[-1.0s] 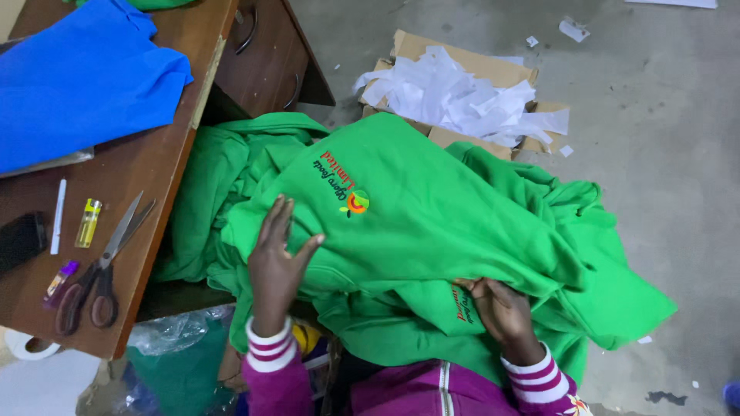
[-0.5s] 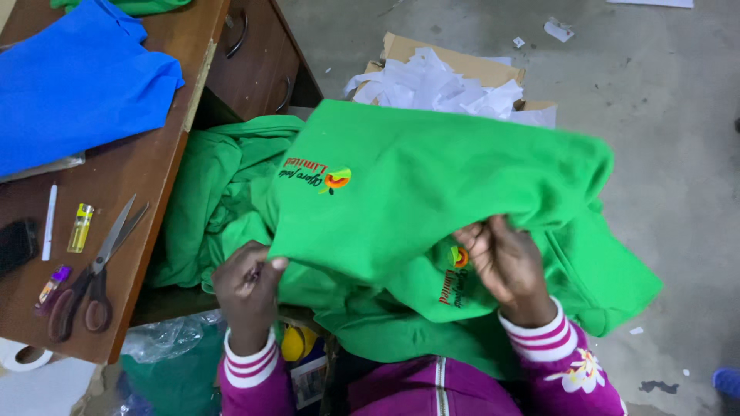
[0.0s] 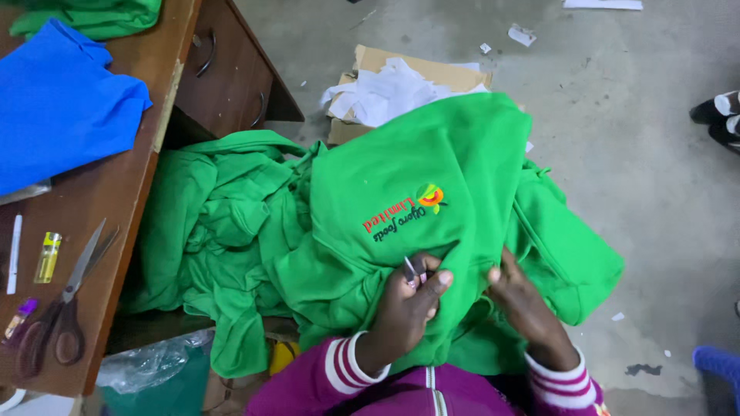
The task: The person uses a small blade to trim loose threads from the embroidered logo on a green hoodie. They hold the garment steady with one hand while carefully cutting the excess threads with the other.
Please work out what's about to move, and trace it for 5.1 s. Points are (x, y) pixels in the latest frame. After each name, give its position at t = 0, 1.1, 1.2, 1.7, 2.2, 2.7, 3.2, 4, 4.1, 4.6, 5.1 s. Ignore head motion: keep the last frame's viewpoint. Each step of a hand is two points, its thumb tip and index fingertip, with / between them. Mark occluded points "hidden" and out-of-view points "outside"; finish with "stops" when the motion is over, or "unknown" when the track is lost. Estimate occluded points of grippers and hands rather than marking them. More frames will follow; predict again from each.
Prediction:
green hoodie with embroidered logo: (445, 208) (424, 204) (431, 212) (446, 211) (444, 215) (432, 223) (423, 220) (427, 223) (426, 221) (434, 214) (434, 217)
small thread-trimming blade: (410, 269) (389, 292) (388, 302) hidden hidden hidden hidden hidden hidden (451, 309) (439, 272)
left hand: (449, 281)/(441, 285) (410, 305)/(388, 318) (412, 305)/(398, 318) (408, 320)/(383, 327) (361, 232)/(348, 232) (325, 249)/(318, 250) (397, 317)/(399, 288) (419, 319)/(419, 288) (418, 313)/(426, 294) (455, 314)/(463, 281) (434, 286)/(439, 252)
right hand: (491, 282)/(488, 251) (493, 178)/(483, 145) (506, 191)/(495, 154) (461, 275)/(490, 266) (486, 261)/(496, 278) (534, 256)/(535, 269) (514, 283)/(522, 293) (465, 302)/(450, 296) (467, 302)/(456, 302) (475, 283)/(476, 259) (467, 273)/(463, 252)

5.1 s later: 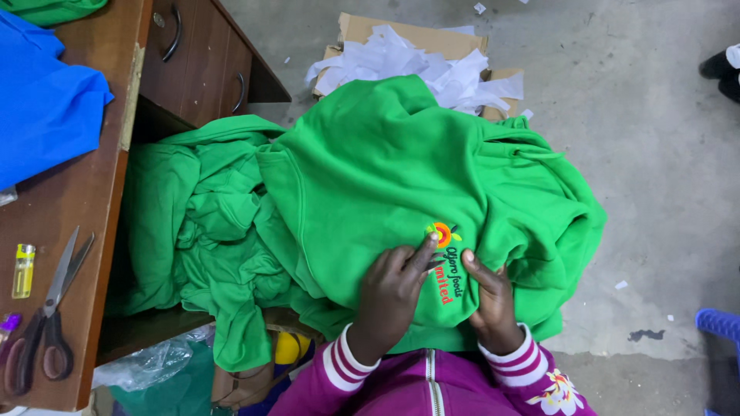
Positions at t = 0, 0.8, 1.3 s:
left hand: (429, 277)/(432, 242) (430, 290)/(429, 263) (431, 288)/(430, 260)

